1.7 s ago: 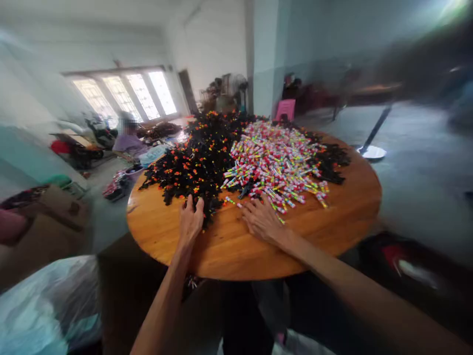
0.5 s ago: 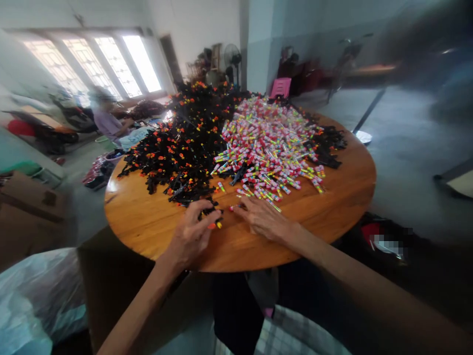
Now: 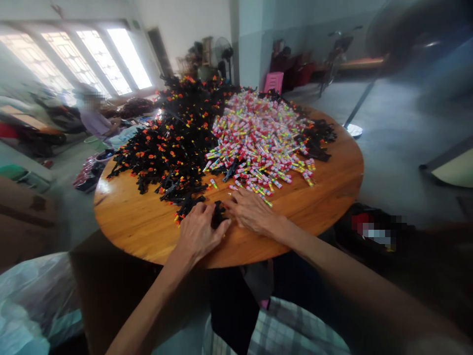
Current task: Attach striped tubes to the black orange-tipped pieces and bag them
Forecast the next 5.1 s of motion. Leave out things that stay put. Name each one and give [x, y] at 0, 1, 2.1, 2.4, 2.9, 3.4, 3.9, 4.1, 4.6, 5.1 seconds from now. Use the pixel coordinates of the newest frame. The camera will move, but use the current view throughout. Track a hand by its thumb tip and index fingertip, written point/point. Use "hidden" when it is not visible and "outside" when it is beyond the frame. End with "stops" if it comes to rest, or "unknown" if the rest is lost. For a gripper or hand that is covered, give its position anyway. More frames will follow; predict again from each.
black orange-tipped piece: [218, 214] [224, 254] [226, 225] [228, 226] [228, 228] [218, 231] hidden hidden hidden hidden
striped tube: [232, 206] [242, 210] [241, 221] [239, 223] [236, 225] [235, 228] hidden hidden hidden hidden
black orange-tipped piece: hidden hidden hidden hidden hidden hidden hidden hidden [195, 199] [222, 213]
striped tube: hidden hidden hidden hidden hidden hidden hidden [234, 188] [234, 199] [230, 209]
left hand: [224, 219]/[215, 210] [219, 272]/[232, 251] [227, 230]/[228, 228] [229, 230]/[230, 228] [227, 232]/[229, 229] [218, 233]/[222, 230] [131, 240]/[129, 239] [167, 206]/[171, 202] [194, 191]/[189, 197] [222, 216]/[222, 217]
right hand: [233, 212]/[228, 205] [245, 212]/[239, 210] [242, 223]/[233, 220] [243, 223]/[234, 222] [244, 228]/[236, 231] [239, 230]/[232, 226] unknown

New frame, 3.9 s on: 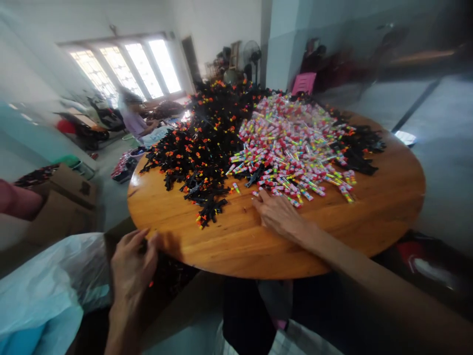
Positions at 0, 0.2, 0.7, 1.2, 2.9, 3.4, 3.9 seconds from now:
black orange-tipped piece: hidden hidden [217, 200] [244, 218] [170, 240] hidden hidden
striped tube: hidden [258, 193] [257, 205] [253, 215] [186, 218] hidden hidden
black orange-tipped piece: hidden hidden hidden hidden [215, 206] [218, 206] [227, 209]
striped tube: hidden hidden hidden hidden [261, 188] [256, 198] [251, 209]
left hand: [158, 231]/[156, 231] [192, 204]/[195, 201] [217, 192]/[211, 197] [245, 222]/[245, 222] [179, 235]/[179, 230] [216, 213]/[213, 209] [225, 211]/[223, 210]

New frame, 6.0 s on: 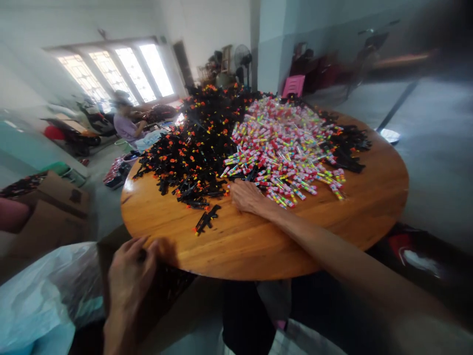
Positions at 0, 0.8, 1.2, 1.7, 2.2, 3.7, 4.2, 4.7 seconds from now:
black orange-tipped piece: [207, 219] [213, 221] [214, 214] [229, 220] [231, 227] stops
striped tube: hidden [240, 209] [239, 209] [240, 211] [240, 214] [240, 218] stops
left hand: [167, 237]/[164, 233] [213, 215]/[208, 226] [215, 218]/[216, 215] [225, 223]/[229, 223] [233, 229]/[236, 226] stops
right hand: [235, 197]/[235, 198] [243, 213]/[243, 214] [242, 210]/[241, 212] [240, 213]/[238, 219] [242, 217]/[236, 219] [243, 221]/[238, 223] [243, 223]/[238, 226] [245, 224]/[241, 227]

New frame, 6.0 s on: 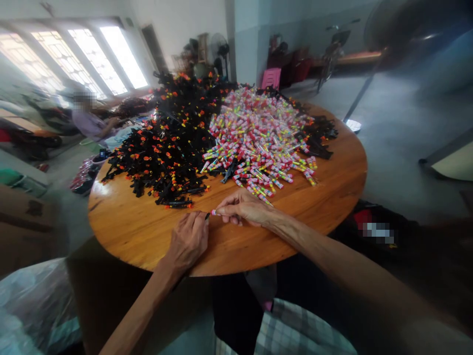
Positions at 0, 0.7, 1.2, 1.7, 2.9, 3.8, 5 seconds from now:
black orange-tipped piece: [206, 217] [212, 220] [215, 222] [210, 230] [212, 228] hidden hidden
striped tube: [216, 212] [220, 215] [222, 218] [218, 222] [220, 226] hidden hidden
black orange-tipped piece: hidden hidden hidden hidden [178, 207] hidden [202, 219]
left hand: [205, 220]/[211, 218] [209, 226]/[218, 221] [209, 230]/[221, 223] [216, 231]/[220, 228] [216, 229]/[218, 226] unknown
right hand: [216, 213]/[217, 217] [221, 216]/[223, 219] [225, 221]/[225, 224] [222, 222]/[222, 227] [223, 222]/[232, 233] [252, 200]/[246, 183] [244, 229]/[239, 225]

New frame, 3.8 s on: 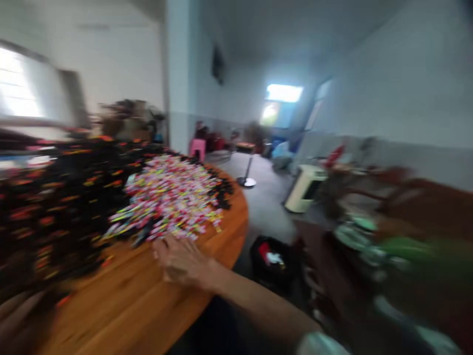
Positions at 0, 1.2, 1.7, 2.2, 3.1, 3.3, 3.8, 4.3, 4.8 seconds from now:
black orange-tipped piece: hidden [96, 312] [91, 313] [103, 309] [86, 297] [91, 292] [106, 291] [116, 298] [120, 295]
striped tube: hidden [150, 294] [170, 261] [185, 235] [164, 284] [197, 219] [141, 275] [135, 281] [129, 286]
right hand: [169, 262]/[165, 244] [159, 304]/[154, 300] [177, 263]/[169, 262] [186, 240]/[179, 237] [170, 283]/[162, 286] [196, 224]/[196, 222] [137, 279]/[144, 291] [132, 279]/[131, 284] [128, 283]/[143, 293]

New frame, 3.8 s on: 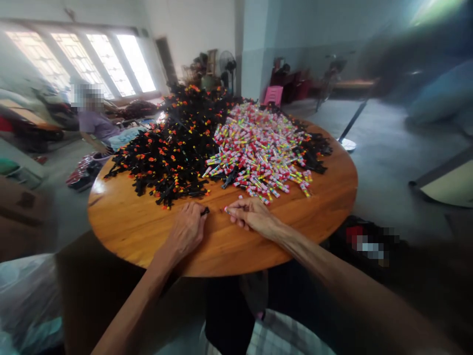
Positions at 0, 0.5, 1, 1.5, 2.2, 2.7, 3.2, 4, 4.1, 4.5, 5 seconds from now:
black orange-tipped piece: [205, 211] [212, 218] [215, 217] [215, 223] [96, 271] hidden hidden hidden hidden hidden hidden
striped tube: [228, 209] [223, 211] [220, 213] [220, 220] [111, 253] hidden hidden hidden hidden hidden hidden
black orange-tipped piece: hidden hidden hidden hidden [194, 191] [196, 189] [196, 196] [205, 221] [209, 221] [220, 223] [224, 223]
striped tube: hidden hidden hidden hidden [260, 207] [260, 212] [261, 210] [253, 212] [249, 214] [235, 218] [233, 220]
left hand: [203, 215]/[206, 216] [213, 222]/[216, 221] [214, 222]/[218, 221] [215, 227]/[221, 225] [103, 267]/[101, 261] [197, 198]/[201, 193] [195, 186]/[194, 191] [206, 225]/[208, 220] [210, 224]/[212, 220] [220, 227]/[225, 224] [222, 229]/[227, 225]
right hand: [227, 211]/[230, 221] [221, 210]/[220, 213] [220, 212]/[230, 222] [223, 218]/[231, 228] [263, 212]/[262, 211] [262, 213]/[260, 210] [261, 213]/[261, 212] [253, 216]/[249, 217] [249, 215]/[245, 218] [235, 221]/[230, 222] [233, 224]/[229, 226]

